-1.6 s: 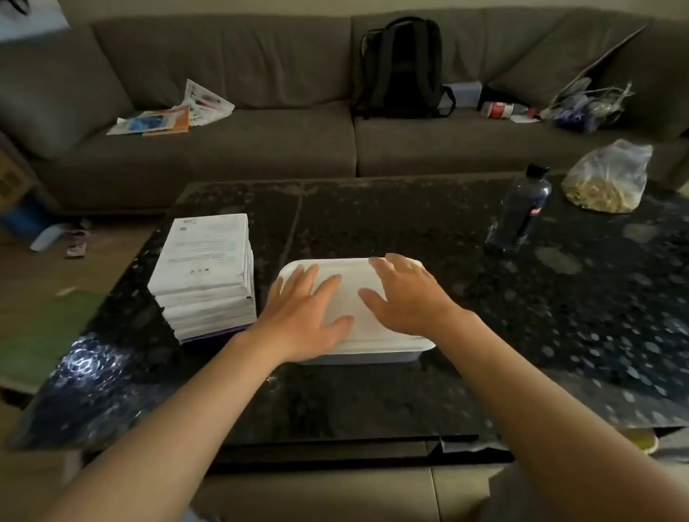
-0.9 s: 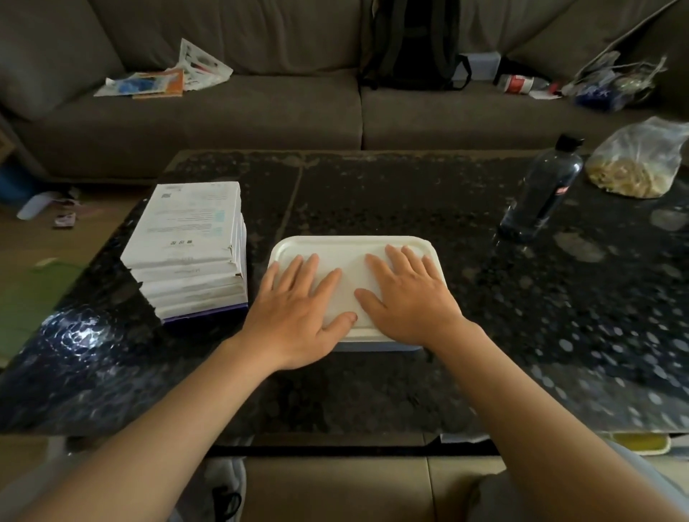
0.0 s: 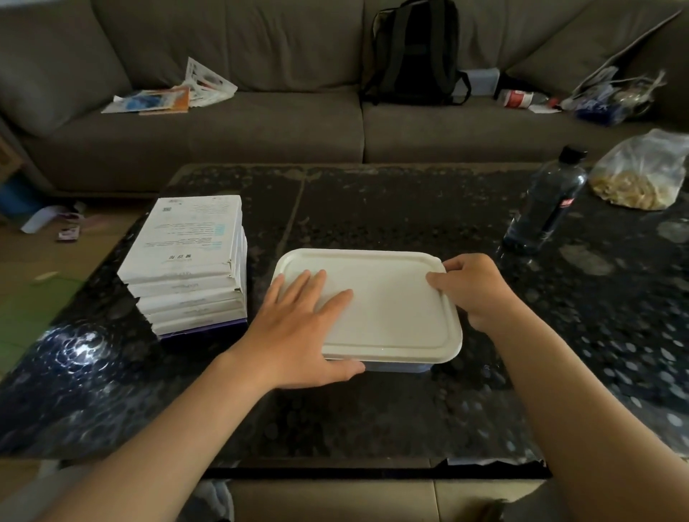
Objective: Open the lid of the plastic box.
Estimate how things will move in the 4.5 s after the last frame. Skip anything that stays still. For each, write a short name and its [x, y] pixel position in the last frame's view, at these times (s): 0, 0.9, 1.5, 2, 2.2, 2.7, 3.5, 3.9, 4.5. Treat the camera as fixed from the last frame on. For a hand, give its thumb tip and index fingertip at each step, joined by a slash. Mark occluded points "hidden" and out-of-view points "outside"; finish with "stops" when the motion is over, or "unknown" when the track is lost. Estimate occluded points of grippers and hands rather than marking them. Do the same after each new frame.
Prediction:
white plastic lid: [361, 302] [369, 291] [367, 295] [364, 296] [364, 296] [364, 296] [331, 298] [331, 295] [336, 287]
clear plastic box: [377, 366] [382, 353] [384, 357] [388, 356] [387, 356] [393, 353] [305, 356] [301, 353] [296, 346]
left hand: [360, 363]/[351, 285] [370, 352]/[355, 275] [373, 359]/[355, 284] [377, 354]/[357, 288] [376, 354]/[356, 288] [383, 353]/[354, 282] [445, 333]/[408, 320] [423, 316]/[405, 313] [422, 300]/[411, 308]
right hand: [428, 276]/[431, 278] [431, 254]/[437, 249] [438, 264]/[436, 270] [463, 306]/[457, 306] [455, 299]/[454, 303] [453, 300]/[455, 306] [432, 320]/[423, 322] [424, 310]/[413, 307] [421, 302]/[403, 302]

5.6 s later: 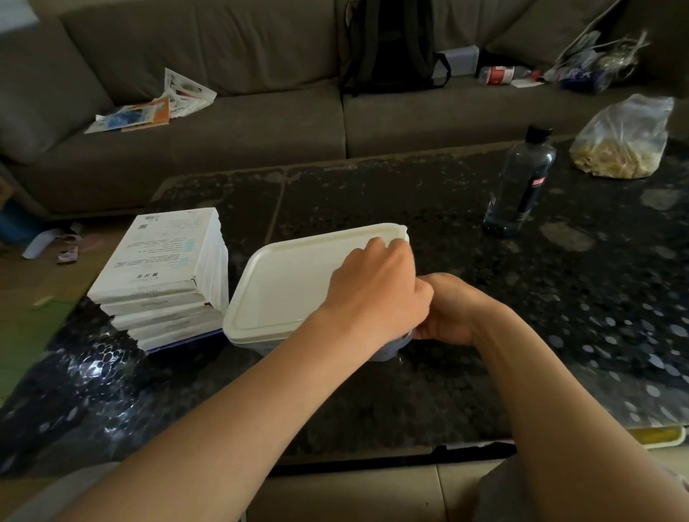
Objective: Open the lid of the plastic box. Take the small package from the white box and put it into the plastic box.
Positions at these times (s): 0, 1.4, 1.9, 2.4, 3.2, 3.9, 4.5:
white plastic lid: [323, 282] [366, 191] [341, 248] [363, 232] stops
clear plastic box: [323, 347] [342, 334] stops
white printed cardboard box: [156, 253] [156, 253] [156, 253] [156, 253] [156, 247] [238, 232] [310, 274]
left hand: [417, 272]/[402, 270] [328, 232]/[326, 217] [304, 280]/[308, 255] [243, 251]/[251, 235] [95, 281]/[98, 255] [139, 223]/[181, 227] [267, 284]/[280, 258]
right hand: [400, 299]/[385, 299] [413, 215]/[417, 209] [408, 254]/[409, 253] [348, 220]/[346, 222] [148, 285]/[165, 242] [287, 267]/[275, 250] [359, 257]/[345, 226]

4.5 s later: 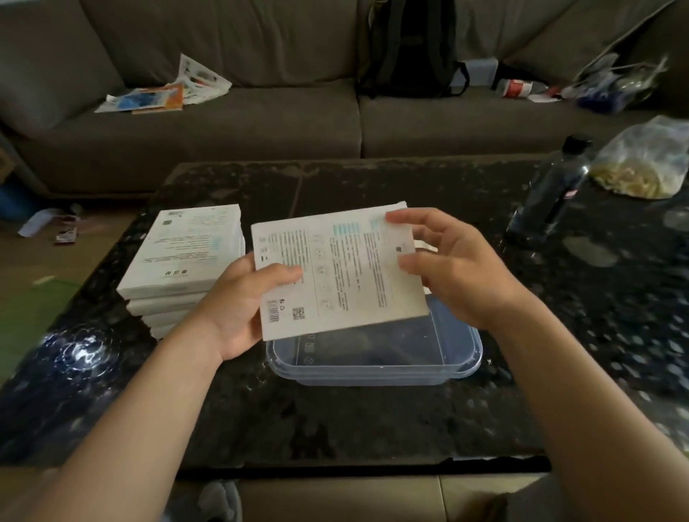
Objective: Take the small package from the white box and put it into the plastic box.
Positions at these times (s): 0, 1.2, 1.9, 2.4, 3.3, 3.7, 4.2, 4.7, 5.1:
white printed cardboard box: [339, 270] [338, 275] [329, 264] [328, 263] stops
left hand: [302, 277]/[312, 251] [328, 268]/[318, 245] [297, 265]/[301, 244] [297, 259]/[297, 240] [296, 259]/[294, 240] [290, 264]/[293, 243] [298, 263]/[297, 245] [295, 260]/[295, 240] [290, 261]/[293, 242]
right hand: [398, 255]/[386, 222] [390, 262]/[392, 274] [423, 240]/[414, 249] [437, 218]/[415, 233] [402, 266]/[386, 258] [400, 283]/[390, 253] [404, 275]/[395, 234] [403, 266]/[389, 240] [413, 264]/[398, 222]

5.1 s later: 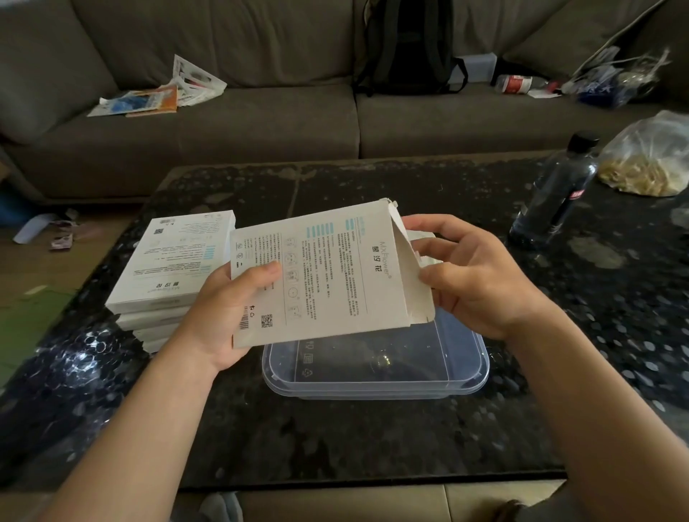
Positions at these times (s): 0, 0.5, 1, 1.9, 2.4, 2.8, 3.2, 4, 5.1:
white printed cardboard box: [321, 274] [317, 263] [328, 281] [339, 271] [322, 271] [325, 279] [325, 285] [247, 257] [217, 254]
white sachet with teal label: hidden hidden hidden hidden hidden hidden hidden [389, 237] [312, 339]
left hand: [286, 274]/[289, 251] [280, 268]/[286, 247] [298, 279]/[297, 257] [357, 346]/[303, 196] [339, 347]/[319, 202] [338, 354]/[329, 215] [339, 359]/[334, 220] [276, 324]/[242, 192] [249, 310]/[200, 194]
right hand: [415, 275]/[399, 230] [390, 265]/[393, 251] [378, 279]/[379, 266] [382, 263]/[382, 252] [389, 235]/[365, 249] [380, 265]/[398, 259] [374, 286]/[386, 268] [451, 222]/[430, 205] [335, 332]/[319, 286]

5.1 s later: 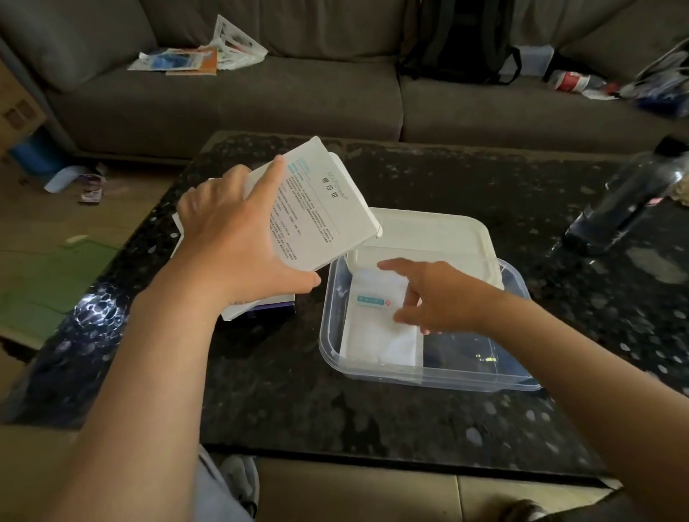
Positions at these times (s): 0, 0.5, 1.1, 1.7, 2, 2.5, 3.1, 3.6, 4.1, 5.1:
white printed cardboard box: [293, 219] [304, 225] [317, 235] [358, 250] [389, 263] [389, 270] [361, 239] [333, 215] [345, 217] [360, 223]
white sachet with teal label: [381, 317] [376, 325] [370, 327] [415, 331] stops
white sachet with teal label: hidden hidden hidden hidden hidden hidden [476, 229] [523, 269] [464, 309] [464, 293]
left hand: [321, 280]/[281, 155] [335, 286]/[299, 162] [343, 295]/[317, 167] [372, 318]/[368, 181] [398, 336]/[410, 201] [400, 339]/[411, 210] [374, 314]/[367, 182] [356, 285]/[317, 160] [365, 292]/[334, 165] [375, 298]/[348, 171]
right hand: [389, 314]/[375, 266] [382, 360]/[350, 312] [375, 361]/[342, 316] [464, 255]/[459, 248] [444, 261]/[457, 254] [436, 270]/[444, 258] [511, 218]/[519, 179] [570, 234]/[553, 224] [446, 252]/[456, 267] [463, 239]/[470, 261]

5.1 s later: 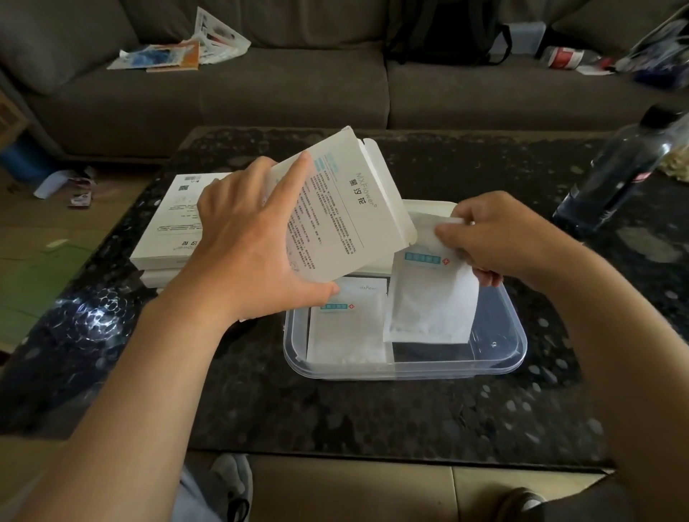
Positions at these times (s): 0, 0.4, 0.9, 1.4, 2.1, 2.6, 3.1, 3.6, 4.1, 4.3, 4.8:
white printed cardboard box: [319, 213] [316, 212] [313, 209] [325, 220] [338, 236] [341, 250] [331, 248] [344, 250] [358, 258] [350, 258] [309, 234]
white sachet with teal label: [433, 282] [423, 310] [417, 313] [426, 316] [429, 318] [436, 320] [436, 319] [447, 323] stops
white sachet with teal label: hidden hidden hidden hidden hidden hidden hidden hidden hidden [428, 257] [420, 227]
left hand: [338, 291]/[305, 158] [337, 290]/[304, 158] [334, 286]/[301, 154] [343, 300]/[315, 168] [349, 313]/[328, 182] [350, 324]/[339, 196] [343, 320]/[328, 192] [353, 326]/[347, 190] [365, 332]/[372, 195] [357, 329]/[363, 201] [328, 309]/[314, 180]
right hand: [436, 226]/[444, 248] [426, 284]/[427, 251] [379, 345]/[367, 292] [384, 350]/[405, 299] [382, 347]/[414, 290] [389, 349]/[415, 295] [395, 349]/[414, 283] [424, 237]/[435, 238] [405, 259]/[411, 242] [409, 246]/[417, 246] [443, 218]/[457, 192]

